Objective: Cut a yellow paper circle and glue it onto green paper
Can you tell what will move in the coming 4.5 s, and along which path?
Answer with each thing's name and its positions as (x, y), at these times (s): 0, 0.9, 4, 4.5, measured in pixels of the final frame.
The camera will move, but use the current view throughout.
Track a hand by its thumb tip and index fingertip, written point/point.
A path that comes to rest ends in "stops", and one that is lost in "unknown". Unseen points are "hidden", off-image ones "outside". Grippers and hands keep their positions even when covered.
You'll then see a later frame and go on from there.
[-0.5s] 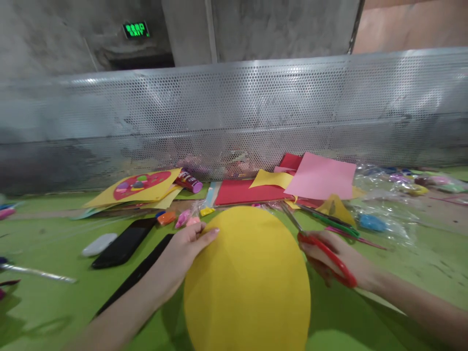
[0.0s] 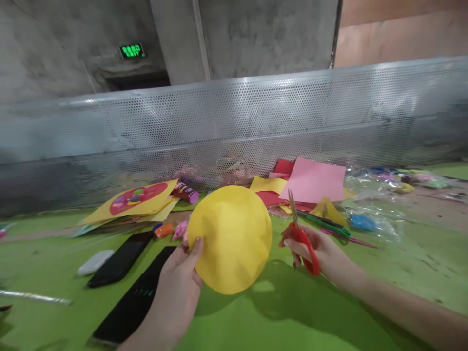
yellow paper circle: (230, 239) (256, 236) outside outside
red-handled scissors: (298, 234) (312, 212) (312, 213) (315, 215)
left hand: (205, 240)/(206, 226) (227, 241)/(227, 242) outside outside/(287, 342)
right hand: (286, 240)/(283, 238) (303, 217)/(299, 206) (296, 217)/(307, 231) (299, 219)/(309, 227)

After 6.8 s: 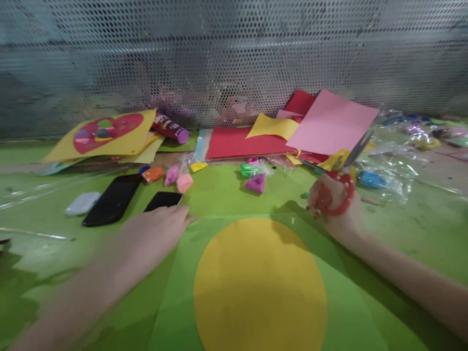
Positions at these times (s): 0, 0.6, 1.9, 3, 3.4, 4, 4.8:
yellow paper circle: (259, 285) (259, 285) (259, 285) (249, 232) (230, 216) (221, 250) (220, 248)
red-handled scissors: (341, 178) (338, 178) (300, 203) (313, 197) (308, 214) (300, 221) (301, 223)
left hand: (188, 220)/(185, 226) (195, 224)/(188, 225) (245, 218)/(244, 213) (227, 204)/(210, 212) (209, 184)/(204, 194) (213, 192)/(204, 203) (212, 190)/(204, 201)
right hand: (319, 178)/(321, 189) (324, 176)/(319, 186) (286, 210)/(289, 215) (298, 195)/(305, 211) (291, 219)/(304, 226) (286, 226)/(299, 240) (288, 228)/(298, 240)

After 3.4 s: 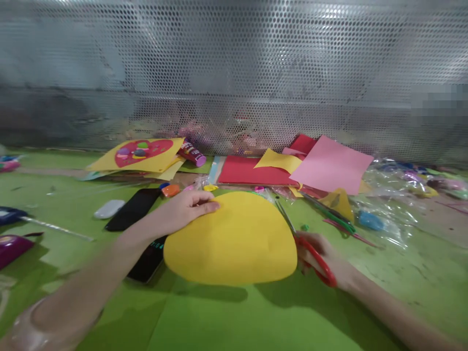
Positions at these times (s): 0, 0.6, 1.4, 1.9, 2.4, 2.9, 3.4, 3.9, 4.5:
yellow paper circle: (233, 239) (220, 273) (219, 271) (220, 271) (220, 271) (220, 271) (220, 271) (219, 274) (219, 275)
red-handled scissors: (303, 244) (296, 250) (297, 253) (296, 252) (295, 251) (295, 251) (295, 251) (297, 248) (296, 253)
left hand: (221, 206)/(215, 214) (223, 213)/(214, 222) (222, 211)/(214, 221) (221, 212)/(214, 220) (223, 212)/(214, 220) (223, 212)/(214, 220) stops
right hand: (288, 247)/(300, 256) (283, 253)/(295, 269) (285, 256)/(294, 270) (285, 256)/(297, 271) (288, 257)/(301, 268) (289, 258)/(304, 267) (290, 259)/(305, 267) (286, 251)/(307, 264) (285, 256)/(305, 269)

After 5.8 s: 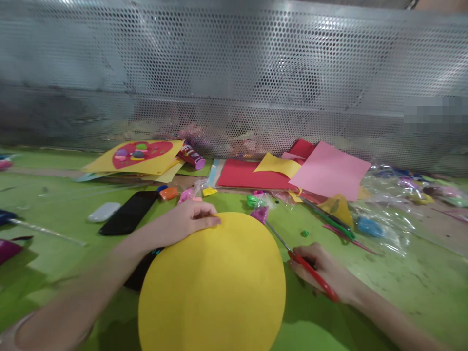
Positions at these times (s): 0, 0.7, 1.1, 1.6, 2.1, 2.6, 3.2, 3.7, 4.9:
yellow paper circle: (214, 285) (214, 290) (213, 291) (212, 291) (212, 291) (220, 278) (222, 274) stops
left hand: (223, 221)/(214, 229) (224, 224)/(215, 232) (225, 225)/(217, 232) (223, 224)/(216, 232) (223, 225)/(216, 233) (223, 216)/(214, 225) stops

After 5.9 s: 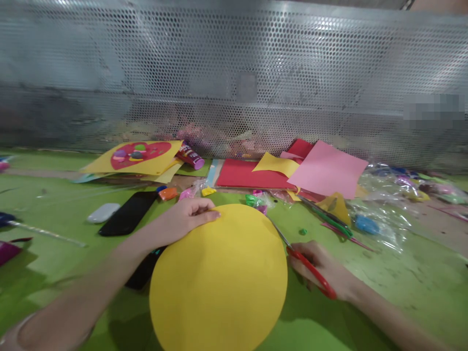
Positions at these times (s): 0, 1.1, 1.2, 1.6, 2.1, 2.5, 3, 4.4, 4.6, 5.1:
yellow paper circle: (219, 276) (217, 278) (217, 279) (220, 283) (241, 280) (248, 244) (242, 239) (243, 220) stops
red-handled scissors: (295, 253) (295, 253) (295, 254) (295, 245) (299, 239) (308, 231) (306, 231) (302, 237) stops
left hand: (221, 215)/(212, 224) (220, 215)/(212, 223) (220, 215)/(212, 224) (222, 221)/(217, 228) (228, 234)/(225, 231) (224, 215)/(218, 220) (221, 206)/(219, 210) (214, 197)/(213, 200) stops
right hand: (286, 257)/(303, 272) (285, 257)/(303, 270) (285, 258)/(303, 271) (284, 251)/(295, 262) (285, 245)/(292, 249) (291, 235)/(298, 239) (297, 235)/(305, 244) (292, 240)/(302, 252) stops

